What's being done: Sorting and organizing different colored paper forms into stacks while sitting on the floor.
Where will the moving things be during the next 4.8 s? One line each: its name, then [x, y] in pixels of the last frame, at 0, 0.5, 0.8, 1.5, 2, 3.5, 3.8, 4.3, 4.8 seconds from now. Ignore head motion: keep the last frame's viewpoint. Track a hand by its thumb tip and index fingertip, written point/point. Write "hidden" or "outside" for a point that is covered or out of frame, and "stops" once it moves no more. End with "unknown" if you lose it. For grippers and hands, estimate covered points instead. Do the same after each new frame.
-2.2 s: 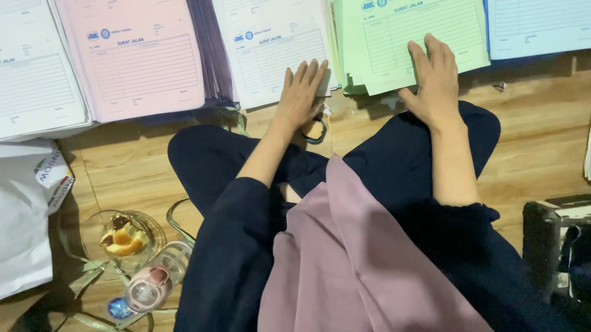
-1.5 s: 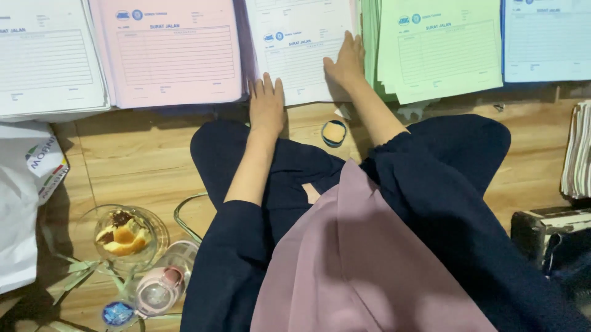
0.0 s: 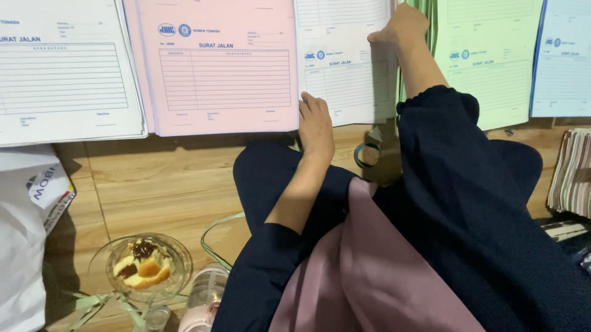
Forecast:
collated stack of multicolored forms: [344, 57] [346, 58] [343, 57] [347, 56] [350, 57] [375, 67] [374, 74] [356, 78] [363, 82]
left hand: [320, 117]/[312, 100] [319, 116]/[313, 98] [320, 119]/[315, 97] [321, 120]/[321, 101] [323, 125]/[323, 100] [354, 103]/[348, 102] [352, 104]/[349, 105] [347, 108]/[343, 106] [349, 110]/[351, 109]
right hand: [372, 39]/[400, 22] [377, 38]/[402, 20] [362, 43]/[391, 15] [376, 27]/[388, 17] [379, 49]/[397, 38] [367, 145]/[385, 98] [372, 132]/[386, 100] [395, 111]/[398, 99] [389, 116]/[408, 95]

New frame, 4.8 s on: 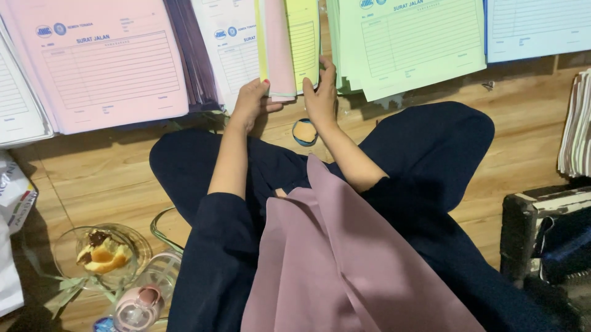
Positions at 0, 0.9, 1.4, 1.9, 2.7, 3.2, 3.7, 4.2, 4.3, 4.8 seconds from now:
left hand: [266, 83]/[275, 82] [264, 82]/[274, 84] [269, 87]/[274, 83] [273, 87]/[273, 84] [273, 86]/[273, 84] [272, 86]/[273, 85] [271, 88]/[274, 81] [279, 77]/[275, 70] [280, 76]/[273, 71] [267, 77]/[266, 69]
right hand: [308, 83]/[322, 57] [310, 79]/[322, 57] [309, 77]/[320, 57] [304, 75]/[320, 60] [310, 81]/[321, 57] [310, 80]/[320, 67] [295, 97]/[293, 79] [295, 97]/[290, 82] [295, 97]/[288, 81] [290, 98]/[318, 65]

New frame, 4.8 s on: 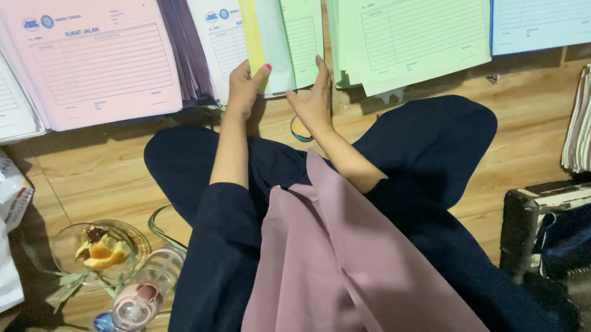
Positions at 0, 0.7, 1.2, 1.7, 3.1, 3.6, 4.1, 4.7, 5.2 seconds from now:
left hand: [266, 70]/[265, 61] [254, 66]/[263, 63] [253, 66]/[264, 66] [255, 69]/[265, 68] [255, 68]/[265, 69] [254, 68]/[264, 67] [255, 68]/[264, 67] [226, 68]/[235, 60] [206, 71]/[216, 65]
right hand: [290, 92]/[319, 57] [280, 93]/[301, 61] [277, 96]/[299, 61] [276, 94]/[300, 64] [299, 87]/[295, 67] [301, 80]/[300, 64] [307, 75]/[317, 57] [316, 72]/[319, 63] [311, 73]/[317, 71]

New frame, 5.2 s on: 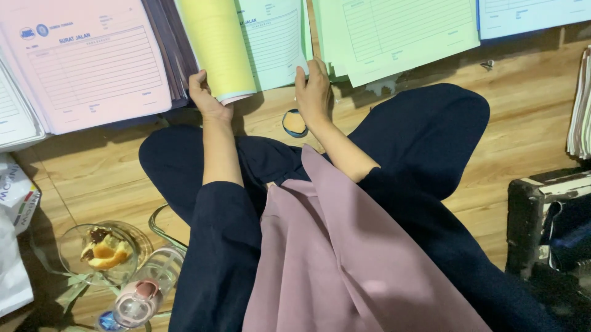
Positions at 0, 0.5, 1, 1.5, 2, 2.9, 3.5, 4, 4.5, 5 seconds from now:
collated stack of multicolored forms: [245, 44] [245, 44] [246, 45] [246, 45] [245, 30] [254, 46] [254, 46] [254, 46] [248, 42] [239, 33]
left hand: [199, 74]/[209, 67] [200, 74]/[210, 66] [202, 74]/[212, 66] [214, 73]/[224, 67] [226, 62]/[245, 70] [257, 84]/[252, 104] [250, 128]/[225, 119] [247, 113]/[237, 112] [282, 98]/[272, 71] [283, 83]/[273, 62]
right hand: [300, 70]/[306, 68] [296, 70]/[304, 71] [294, 74]/[309, 56] [264, 88]/[275, 52] [247, 104]/[272, 48] [297, 239]/[285, 240] outside [286, 104]/[306, 83] [295, 86]/[327, 56] [294, 81]/[320, 48]

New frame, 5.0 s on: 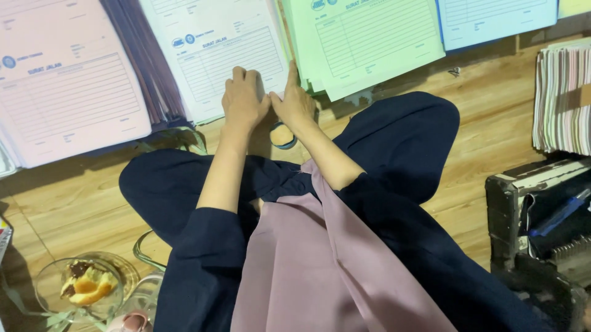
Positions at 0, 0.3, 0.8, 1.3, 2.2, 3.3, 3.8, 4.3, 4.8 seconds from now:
pink paper form: [60, 78] [60, 78] [60, 78] [60, 78] [60, 78] [60, 78] [60, 78] [60, 78] [43, 93]
left hand: [266, 96]/[255, 77] [267, 97]/[258, 73] [272, 110]/[263, 79] [268, 112]/[262, 80] [267, 113]/[262, 81] [265, 111]/[262, 80] [263, 108]/[259, 78] [133, 155]/[101, 114] [44, 133]/[52, 133]
right hand: [276, 94]/[298, 61] [272, 92]/[300, 57] [278, 160]/[269, 154] outside outside outside/[421, 308] [387, 226]/[321, 254] [370, 91]/[387, 31] [381, 76]/[390, 35]

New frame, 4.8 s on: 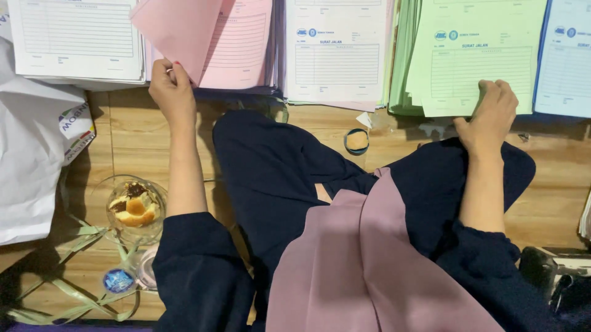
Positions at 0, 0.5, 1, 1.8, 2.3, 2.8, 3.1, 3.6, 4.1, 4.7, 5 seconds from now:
pink paper form: [189, 35] [192, 35] [203, 37] [172, 40] [183, 39] [212, 43] stops
left hand: [176, 65]/[181, 69] [183, 64]/[186, 70] [198, 63]/[188, 73] [161, 59]/[183, 79] [195, 68]/[190, 74] [227, 76]/[215, 84] [184, 56]/[174, 44] [114, 85]/[112, 63] [75, 55]/[88, 56] [117, 54]/[111, 65] [119, 57]/[113, 64]

